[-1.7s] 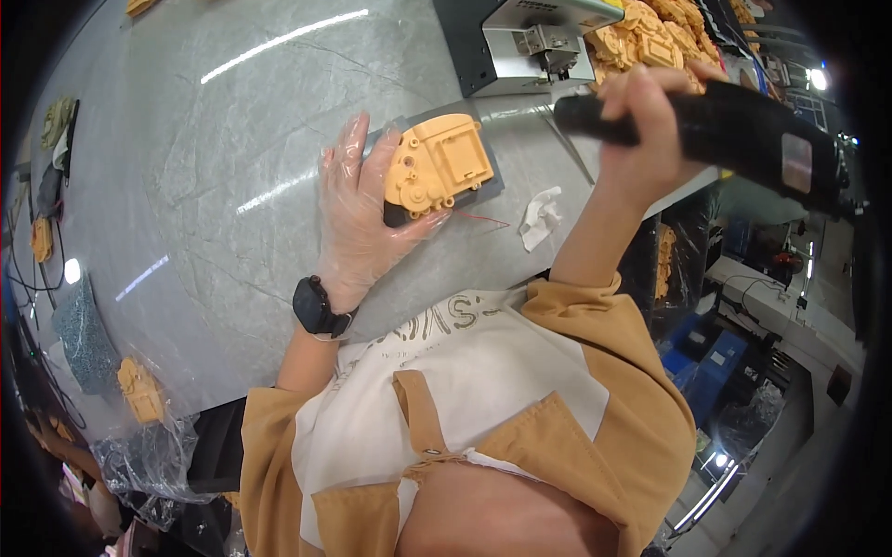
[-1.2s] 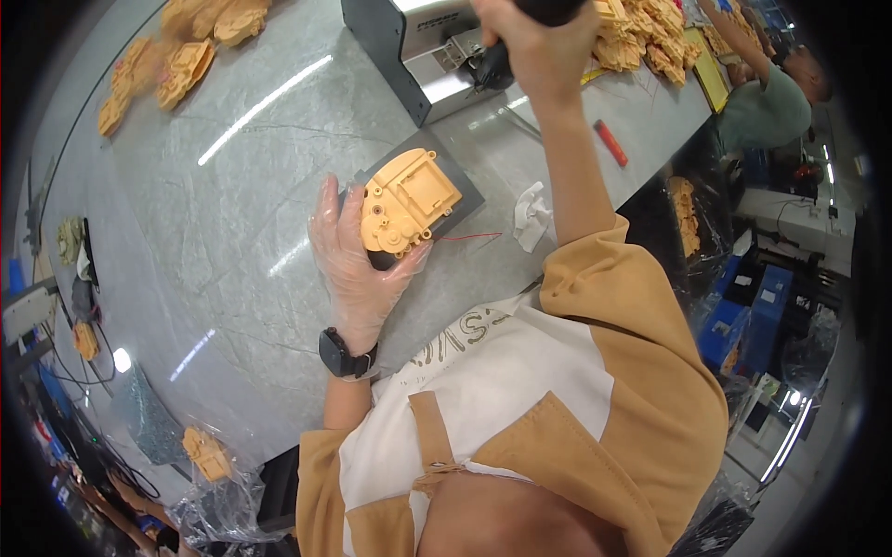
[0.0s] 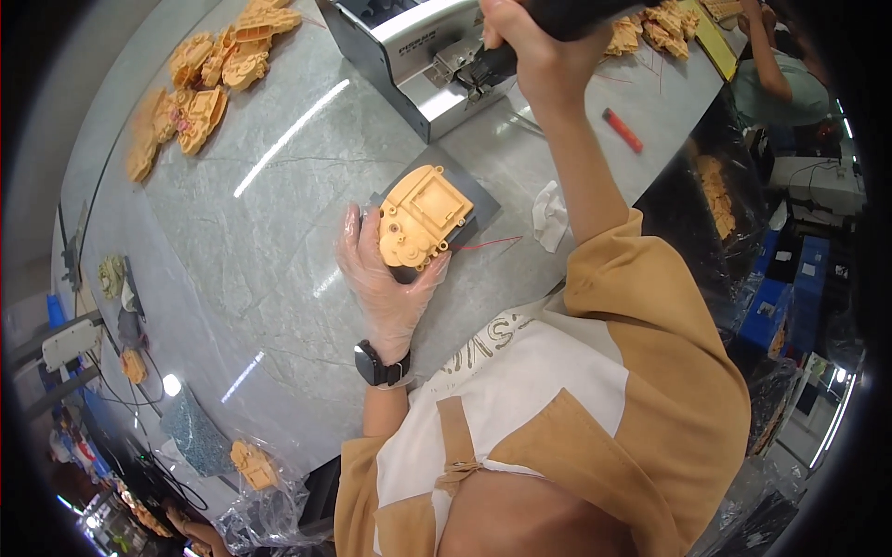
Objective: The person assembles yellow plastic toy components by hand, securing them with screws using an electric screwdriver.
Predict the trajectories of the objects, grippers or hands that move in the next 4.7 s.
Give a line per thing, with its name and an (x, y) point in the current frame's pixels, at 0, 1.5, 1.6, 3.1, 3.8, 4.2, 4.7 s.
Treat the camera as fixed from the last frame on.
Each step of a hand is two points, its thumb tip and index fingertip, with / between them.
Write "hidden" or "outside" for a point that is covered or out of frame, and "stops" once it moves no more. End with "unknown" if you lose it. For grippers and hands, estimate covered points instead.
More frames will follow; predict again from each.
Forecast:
black electric screwdriver: (544, 28) (493, 31) (493, 31) (496, 31) (598, 40) (441, 130) (378, 124)
right hand: outside/(510, 7) outside outside outside (498, 52)/(513, 4) (435, 197)/(436, 68) (330, 174)/(314, 78)

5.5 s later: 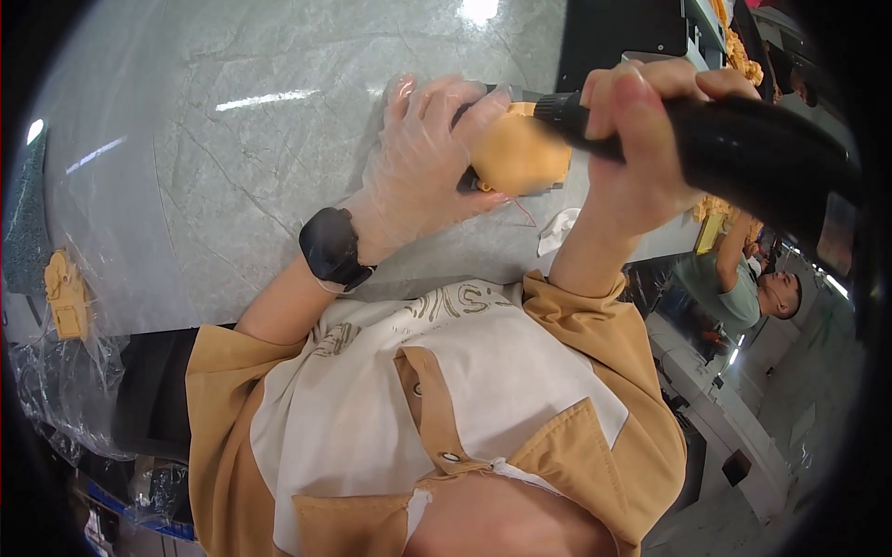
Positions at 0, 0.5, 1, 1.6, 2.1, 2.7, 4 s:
black electric screwdriver: (704, 146) (718, 163) (734, 279) (721, 251) (706, 197) (680, 171) (671, 166)
yellow plastic toy housing: (519, 150) (519, 150) (522, 145) (123, 137) (50, 258) (68, 231) (90, 64)
yellow plastic toy housing: (65, 294) (65, 294) (65, 294) (65, 294) (65, 294) (63, 286) (130, 175)
left hand: (493, 194)/(509, 99) (504, 193)/(507, 104) (515, 159)/(506, 82) (118, 177)/(91, 153) (62, 269)/(51, 315) (65, 264)/(76, 278) (160, 178)/(98, 155)
right hand: (628, 88)/(718, 71) (616, 80)/(702, 77) (768, 273)/(781, 262) (743, 244)/(742, 236) (716, 176)/(720, 156) (686, 146)/(681, 147) (674, 142)/(682, 127)

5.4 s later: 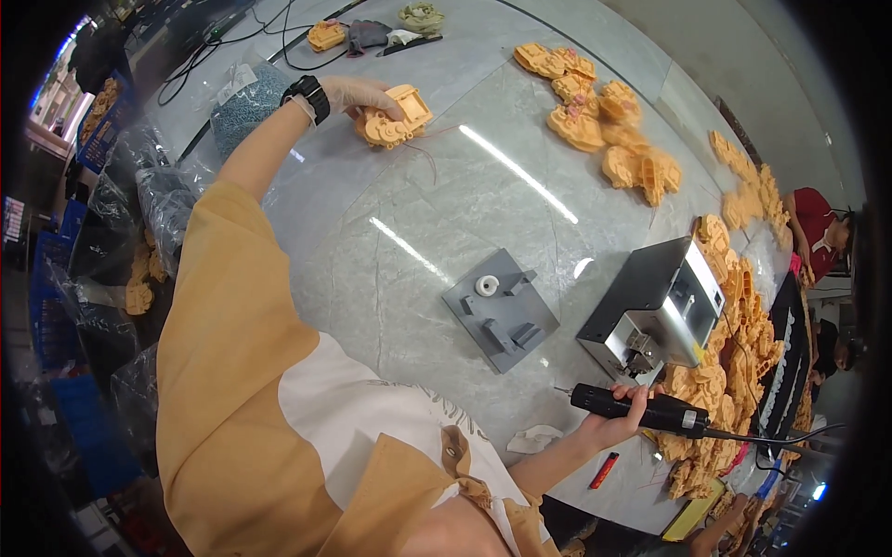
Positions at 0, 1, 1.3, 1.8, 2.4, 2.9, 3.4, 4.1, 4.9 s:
black electric screwdriver: (640, 409) (642, 411) (626, 417) (623, 470) (618, 446) (627, 441) (622, 439) (620, 430) (620, 427)
yellow plastic toy housing: (576, 128) (576, 128) (565, 127) (507, 176) hidden hidden hidden (476, 195) (476, 195)
yellow tray with red underside: hidden hidden hidden (732, 281) (732, 281) (725, 293) (727, 286) (667, 208) (567, 133)
left hand: (399, 115)/(398, 107) (111, 239)/(90, 228) (564, 124)/(588, 96) (495, 193)/(509, 165) (679, 225)/(674, 226) (683, 234)/(674, 234) (692, 224)/(677, 219) (611, 134)/(612, 135) (510, 28)/(503, 33)
right hand: (643, 390)/(659, 384) (651, 395)/(658, 387) (621, 402)/(646, 389) (619, 450)/(638, 449) (620, 436)/(631, 430) (625, 434)/(635, 425) (622, 432)/(632, 421) (623, 425)/(634, 413) (626, 419)/(639, 407)

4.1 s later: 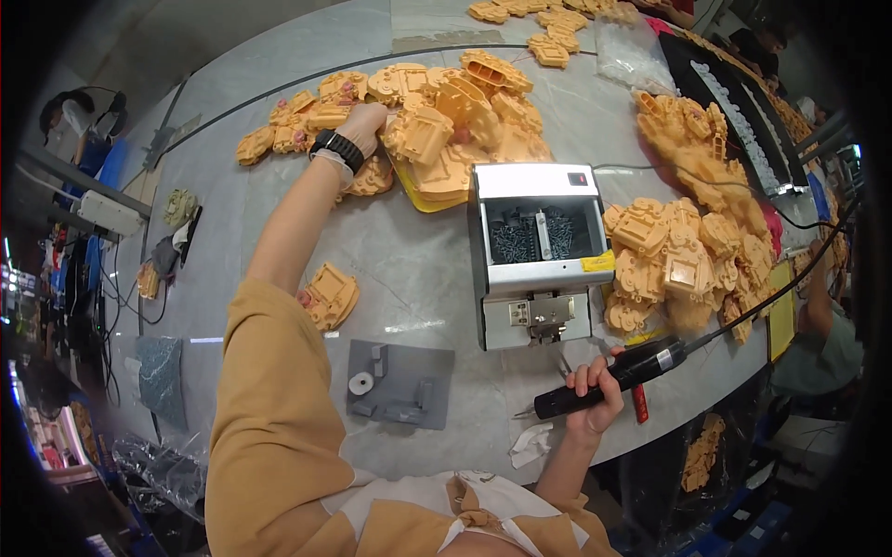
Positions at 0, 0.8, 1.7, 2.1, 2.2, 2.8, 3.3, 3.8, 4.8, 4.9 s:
black electric screwdriver: (610, 377) (606, 377) (488, 427) (529, 413) (533, 410) (548, 428) (548, 436) (566, 431) (598, 437) (600, 436)
yellow tray with red underside: (457, 146) (264, 242) (171, 212) (121, 137) (181, 87) (223, 190) (353, 66) (373, 139) (403, 98) (434, 95)
left hand: (383, 119)/(387, 118) (199, 179)/(202, 186) (106, 165)/(112, 143) (109, 103)/(108, 87) (217, 66)/(229, 43) (237, 190)/(260, 166) (381, 77)/(420, 59) (330, 146)/(373, 138) (340, 88)/(347, 80) (362, 85)/(369, 78)
right hand: (607, 373)/(615, 346) (603, 369)/(612, 341) (434, 417)/(471, 386) (474, 405)/(512, 370) (475, 399)/(520, 369) (506, 417)/(542, 382) (499, 429)/(538, 392) (522, 423)/(558, 388) (561, 430)/(588, 399) (564, 433)/(591, 403)

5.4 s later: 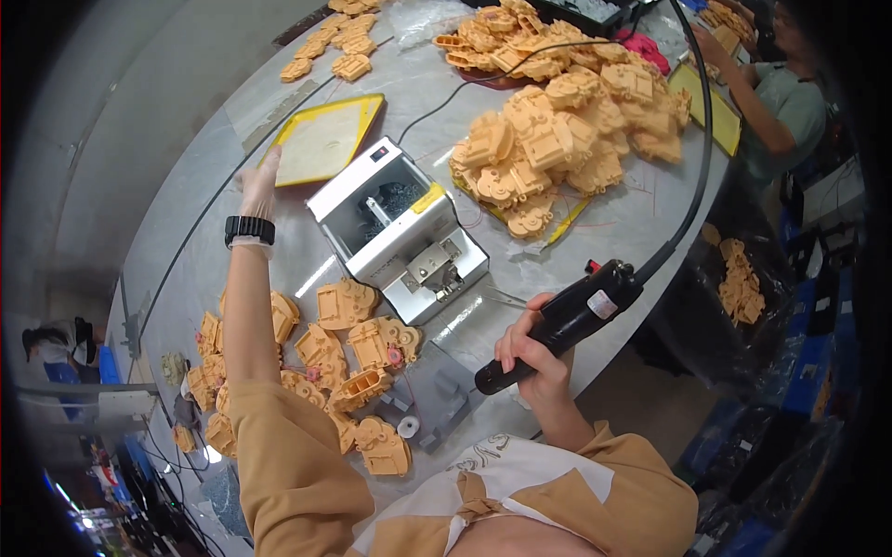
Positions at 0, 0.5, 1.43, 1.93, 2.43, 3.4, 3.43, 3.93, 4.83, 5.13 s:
black electric screwdriver: (562, 324) (670, 350) (685, 344) (690, 355) (692, 355) (699, 383) (698, 385) (702, 386) (702, 388) (694, 381)
yellow tray with paper liner: (537, 170) (537, 170) (537, 170) (549, 171) (553, 171) (559, 170) (559, 174) (542, 166) (525, 158) (443, 172)
left hand: (272, 147)/(260, 154) (554, 255)/(558, 262) (518, 231)/(524, 232) (518, 205)/(521, 194) (539, 205)/(529, 177) (534, 208)/(536, 180) (536, 209)/(537, 182) (516, 194)/(524, 183) (496, 192)/(494, 184) (380, 232)/(395, 215)
right hand: (521, 341)/(531, 300) (653, 353)/(677, 302) (676, 338)/(694, 300) (680, 349)/(696, 306) (677, 354)/(693, 310) (680, 380)/(700, 338) (681, 381)/(701, 339) (687, 375)/(706, 342) (692, 378)/(715, 342) (684, 374)/(706, 335)

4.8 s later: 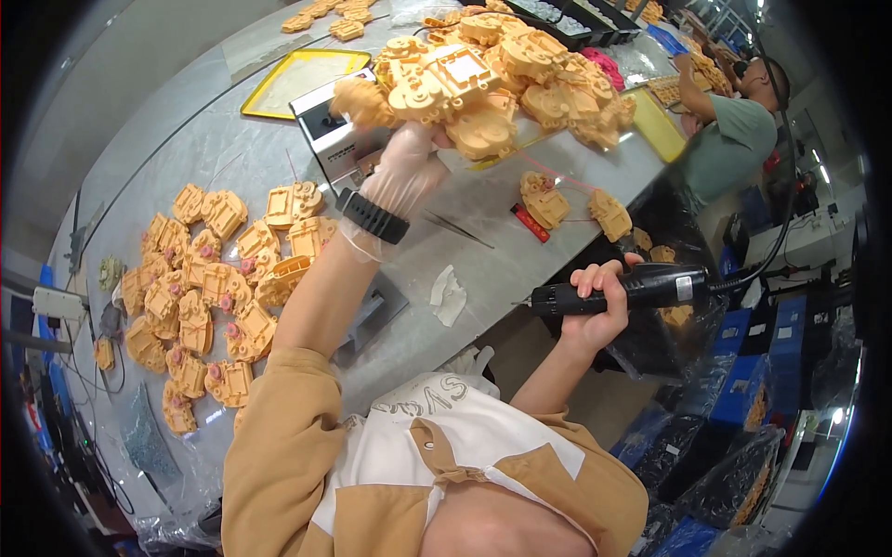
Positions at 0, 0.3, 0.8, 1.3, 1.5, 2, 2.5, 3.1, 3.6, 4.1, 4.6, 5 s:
black electric screwdriver: (620, 291) (612, 284) (595, 275) (575, 254) (573, 247) (556, 242) (551, 234) (606, 262) (666, 313) (666, 281) (675, 298) (662, 289)
yellow tray with paper liner: (467, 100) (398, 100) (253, 171) (141, 293) (140, 307) (108, 294) (80, 273) (310, 77) stops
yellow plastic toy housing: (544, 199) (544, 199) (544, 199) (544, 199) (544, 199) (544, 199) (544, 199) (544, 199) (540, 194) (207, 251) hidden hidden
yellow plastic toy housing: (609, 214) (609, 214) (609, 214) (609, 214) (609, 214) (609, 214) (609, 214) (609, 214) (609, 214) (609, 214) (612, 231) (364, 181)
left hand: (439, 106)/(439, 105) (343, 119)/(357, 112) (208, 249)/(206, 236) (137, 351)/(137, 340) (140, 367)/(138, 352) (142, 366)/(124, 357) (114, 339)/(101, 333) (268, 70)/(249, 70) (522, 204)/(541, 173) (216, 263)/(194, 222) (598, 235)/(626, 211) (371, 210)/(387, 141)
right hand: (609, 277)/(629, 251) (600, 272)/(619, 243) (584, 258)/(601, 228) (567, 235)/(580, 209) (562, 228)/(574, 204) (543, 223)/(557, 199) (537, 218)/(554, 191) (590, 248)/(609, 228) (660, 300)/(679, 282) (658, 269)/(672, 251) (666, 290)/(684, 270) (657, 277)/(672, 259)

